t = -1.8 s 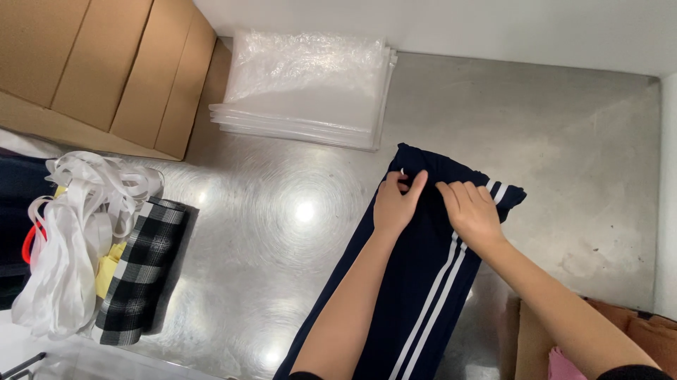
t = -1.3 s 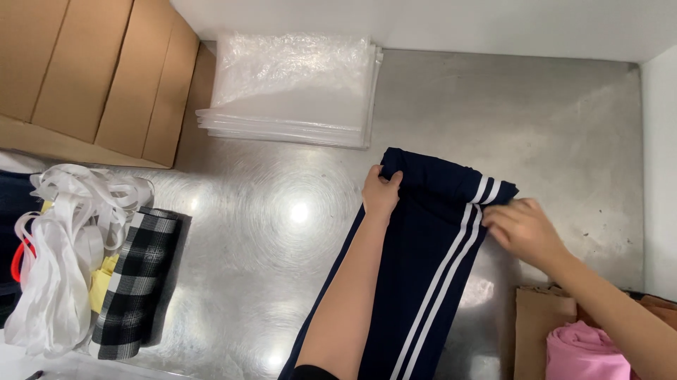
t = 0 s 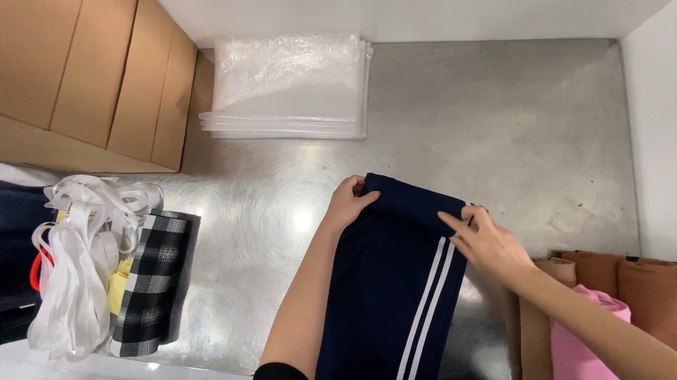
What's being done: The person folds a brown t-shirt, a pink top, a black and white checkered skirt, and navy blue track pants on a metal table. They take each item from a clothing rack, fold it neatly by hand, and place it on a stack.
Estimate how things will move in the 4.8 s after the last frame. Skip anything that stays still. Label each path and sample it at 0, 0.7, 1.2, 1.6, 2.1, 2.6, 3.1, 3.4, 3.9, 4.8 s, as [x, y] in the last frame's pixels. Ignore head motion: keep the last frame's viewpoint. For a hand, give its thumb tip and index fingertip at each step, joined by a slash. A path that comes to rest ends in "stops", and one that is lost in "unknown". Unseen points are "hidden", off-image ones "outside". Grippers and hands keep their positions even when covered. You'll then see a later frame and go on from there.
navy blue track pants with white stripes: [397, 269] [391, 264] [386, 277] [384, 279] [376, 297] [375, 317] [374, 323] [374, 329] [379, 320] [383, 301]
left hand: [385, 192]/[373, 184] [364, 182]/[357, 175] [343, 214]/[354, 199] [355, 216]/[366, 185] [339, 248]/[346, 230] [341, 294]/[329, 284] [336, 261]/[343, 252] [326, 285]/[336, 263] [344, 296]/[348, 240] [363, 264]/[366, 221]
right hand: [457, 236]/[444, 213] [456, 223]/[465, 190] [442, 238]/[442, 214] [433, 253]/[438, 209] [430, 270]/[422, 232] [417, 293]/[422, 246] [425, 289]/[412, 269] [424, 308]/[402, 291] [413, 309]/[416, 257] [428, 357]/[447, 351]

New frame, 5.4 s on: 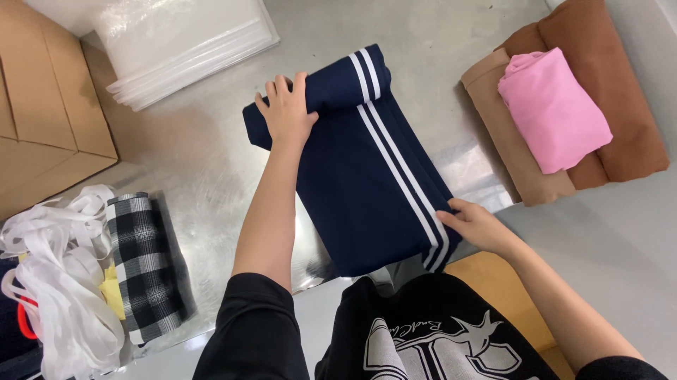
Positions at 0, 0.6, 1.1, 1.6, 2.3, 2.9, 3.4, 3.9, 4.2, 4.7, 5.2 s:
navy blue track pants with white stripes: [354, 158] [357, 142] [353, 138] [347, 127] [348, 124] [349, 127] [349, 125] [350, 127] [351, 124] [356, 137] [370, 152]
left hand: [310, 113]/[302, 79] [308, 92]/[290, 60] [305, 83]/[288, 52] [306, 79]/[290, 48] [305, 81]/[289, 48] [307, 81]/[287, 48] [304, 75]/[283, 52] [304, 69]/[284, 49] [311, 79]/[288, 55] [324, 108]/[307, 76] [336, 152]/[311, 106]
right hand: [444, 214]/[444, 215] [470, 181]/[473, 178] [430, 130]/[429, 131] [382, 73]/[388, 81] [395, 110]/[403, 108] [368, 46]/[377, 5] [376, 46]/[381, 48] [372, 55]/[380, 55] [389, 18]/[385, 16] [362, 85]/[339, 50] [373, 102]/[365, 83]

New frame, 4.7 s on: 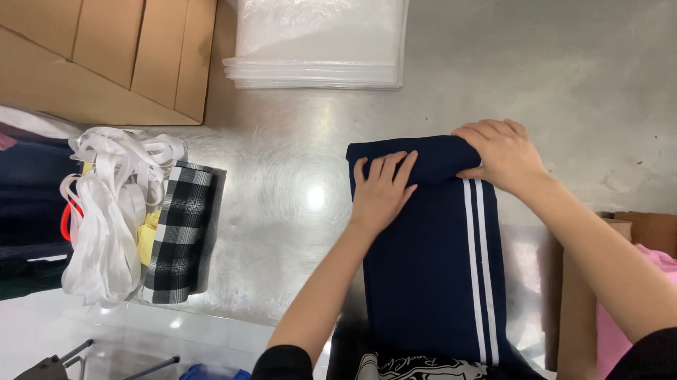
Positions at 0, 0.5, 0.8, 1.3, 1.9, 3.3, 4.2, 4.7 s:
navy blue track pants with white stripes: [428, 227] [436, 254] [436, 264] [425, 244] [426, 258] [427, 308] [404, 314] [411, 323]
left hand: [412, 184]/[414, 152] [402, 232]/[404, 185] [395, 233]/[402, 197] [381, 184]/[389, 157] [387, 236]/[386, 218] [395, 304]/[397, 248] [387, 335]/[375, 309] [394, 335]/[411, 291]
right hand: [461, 175]/[457, 132] [466, 209]/[468, 186] [466, 226]/[456, 174] [465, 190]/[466, 153] [447, 227]/[453, 173] [456, 298]/[455, 260] [439, 309]/[444, 296] [426, 340]/[437, 338]

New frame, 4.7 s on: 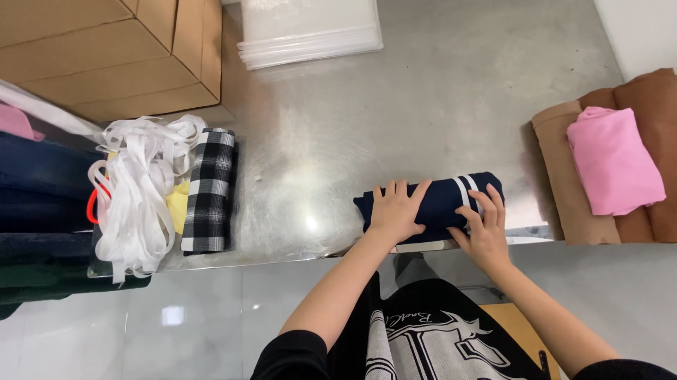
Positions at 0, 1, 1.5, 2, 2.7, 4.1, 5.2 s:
navy blue track pants with white stripes: [434, 209] [274, 192] [263, 190] [258, 184] [254, 182] [261, 182] [261, 182]
left hand: [422, 228]/[427, 180] [270, 213]/[235, 185] [264, 210]/[227, 183] [269, 221]/[239, 183] [267, 228]/[244, 197] [330, 219]/[317, 198] [283, 77]/[265, 63]
right hand: [450, 224]/[459, 209] [285, 181]/[276, 176] [266, 174]/[262, 170] [273, 172]/[270, 173] [305, 179]/[285, 167] [459, 223]/[475, 203] [381, 31]/[381, 26]

